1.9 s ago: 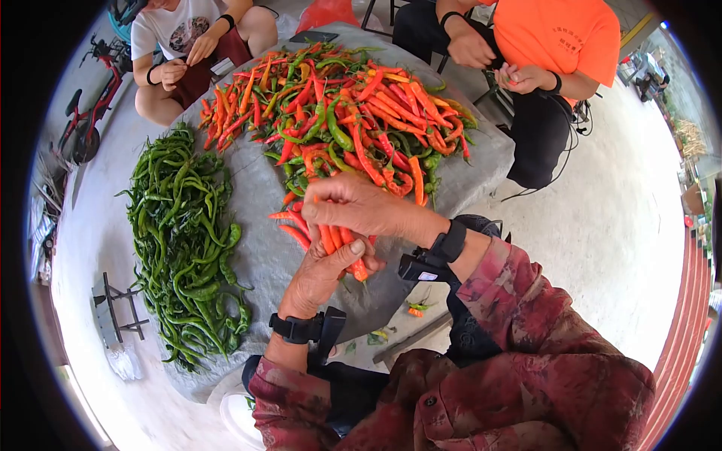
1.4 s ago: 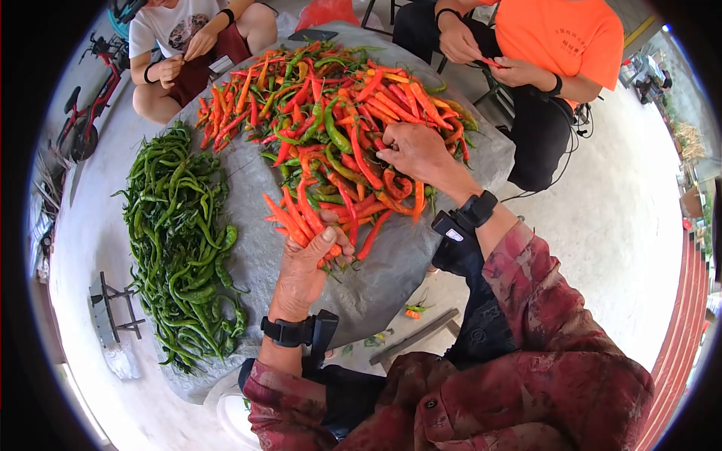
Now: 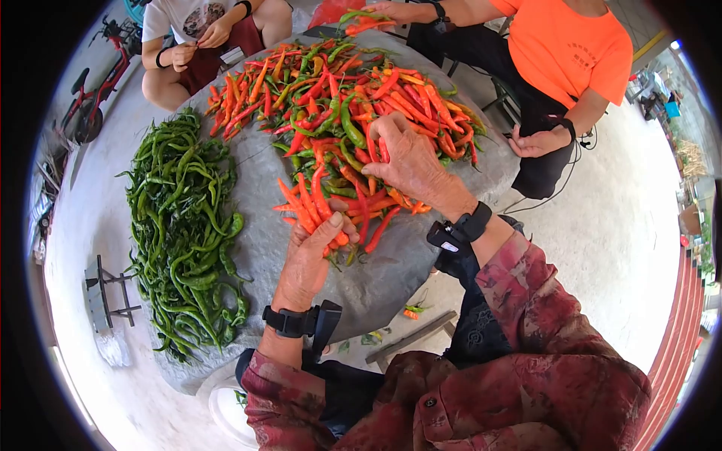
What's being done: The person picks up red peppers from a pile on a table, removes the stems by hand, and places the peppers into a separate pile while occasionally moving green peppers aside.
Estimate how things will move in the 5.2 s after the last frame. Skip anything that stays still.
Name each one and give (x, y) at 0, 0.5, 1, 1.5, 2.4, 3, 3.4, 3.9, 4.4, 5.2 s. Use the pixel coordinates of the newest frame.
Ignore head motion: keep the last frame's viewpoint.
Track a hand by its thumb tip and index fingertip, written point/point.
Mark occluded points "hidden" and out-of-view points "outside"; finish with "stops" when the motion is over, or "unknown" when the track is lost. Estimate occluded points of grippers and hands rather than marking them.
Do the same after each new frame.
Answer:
bunch of red peppers: (316, 210) (315, 208) (308, 206) (312, 206) (319, 207) (321, 209) (343, 197) (334, 191) (348, 187) (338, 194)
pair of red peppers: (377, 144) (376, 136) (330, 176) (337, 187) hidden hidden hidden hidden hidden hidden
left hand: (335, 216)/(344, 206) (336, 216)/(346, 205) (336, 210)/(340, 195) (344, 216)/(342, 202) (350, 221)/(346, 208) (360, 235)/(360, 225) (329, 216)/(347, 205) (354, 225)/(349, 205) (342, 217)/(351, 211) (351, 227)/(354, 212)
right hand: (373, 167)/(379, 133) (377, 148)/(383, 112) (328, 192)/(325, 152) (336, 162)/(323, 158) (327, 189)/(318, 187) (313, 233)/(324, 234) (321, 186)/(316, 194) (319, 185)/(315, 183) (345, 153)/(325, 164) (318, 196)/(317, 205)

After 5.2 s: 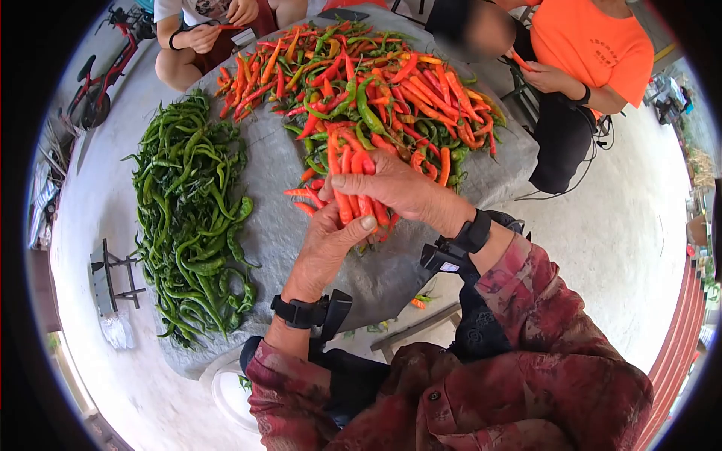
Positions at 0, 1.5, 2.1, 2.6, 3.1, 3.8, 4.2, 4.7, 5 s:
bunch of red peppers: (353, 180) (317, 188) (321, 182) (311, 186) (320, 189) (325, 173) hidden hidden hidden
yellow-orange pepper: hidden (378, 83) (395, 63) (367, 136) (358, 124) (379, 136) stops
left hand: (366, 216)/(369, 200) (348, 205)/(341, 185) (346, 199)/(345, 184) (344, 201)/(338, 186) (345, 204)/(347, 187) (330, 194)/(330, 167) (319, 190)/(315, 166) (326, 190)/(324, 167) (328, 195)/(324, 166)
right hand: (333, 182)/(331, 191) (374, 112)/(390, 102) (389, 114)/(402, 122) (351, 207)/(380, 199) (367, 173)/(381, 172) (353, 220)/(340, 196) (374, 161)/(382, 153) (376, 117)/(386, 98) (372, 116)/(386, 98)

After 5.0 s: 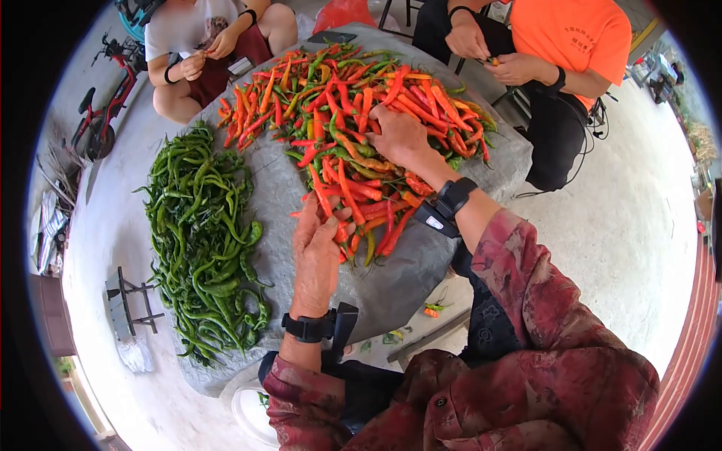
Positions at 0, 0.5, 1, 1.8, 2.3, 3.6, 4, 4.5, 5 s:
pair of orange-red peppers: (365, 108) (364, 104) (358, 101) (357, 187) (347, 195) (332, 199) stops
slender red pepper: hidden hidden hidden hidden hidden (320, 155) (323, 181) (302, 191) (294, 200)
orange-red pepper: hidden hidden hidden hidden (369, 127) (369, 127) (369, 127) (360, 133) (362, 165)
left hand: (329, 215)/(324, 189) (337, 218)/(327, 186) (326, 213)/(316, 186) (303, 207)/(318, 187) (342, 216)/(334, 191) (326, 208)/(325, 193) (324, 207)/(325, 190) (312, 212)/(316, 198) (318, 210)/(321, 204)
right hand: (365, 137)/(377, 118) (366, 132)/(374, 115) (378, 115)/(379, 103) (380, 171)/(367, 168) (377, 201)/(355, 184) (336, 141)/(337, 137) (346, 263)/(343, 254) (365, 131)/(361, 114) (380, 147)/(366, 139)

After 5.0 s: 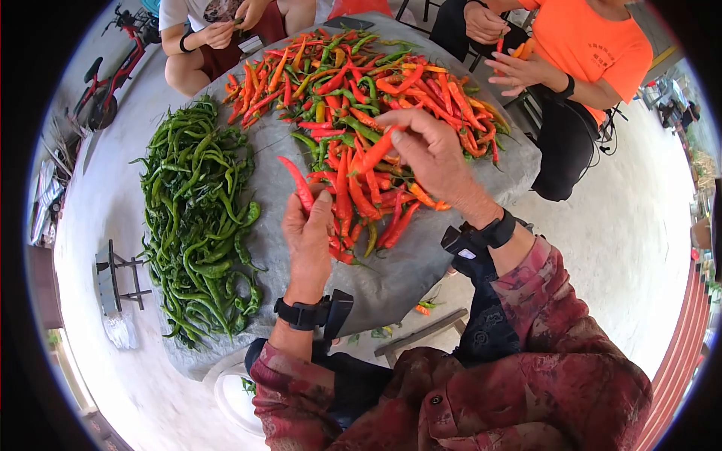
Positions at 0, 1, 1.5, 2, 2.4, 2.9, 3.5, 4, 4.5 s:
slender red pepper: (298, 183) (279, 187) (311, 187) (302, 194) (297, 194) (296, 196) stops
orange-red pepper: (376, 152) (289, 179) (322, 180) (313, 188) (307, 186) (306, 189) (306, 189) (309, 188) (303, 190)
long orange-red pepper: hidden hidden (345, 173) (331, 159) (318, 185) (320, 191) (319, 181) (319, 185) (322, 194)
long orange pepper: hidden hidden hidden hidden hidden (393, 86) (382, 147) (393, 147) (393, 147)
left hand: (322, 195)/(326, 189) (307, 195)/(306, 185) (339, 198)/(339, 190) (335, 201)/(335, 191) (328, 195)/(328, 186) (330, 198)/(329, 187) (330, 197)/(335, 186) (334, 197)/(330, 186) (315, 195)/(321, 185)
right hand: (396, 135)/(382, 125) (345, 216)/(344, 206) (356, 187)/(353, 174) (346, 191)/(352, 166) (346, 212)/(344, 193) (389, 112)/(386, 87) (374, 141)/(371, 107) (348, 203)/(351, 182) (401, 144)/(410, 136)

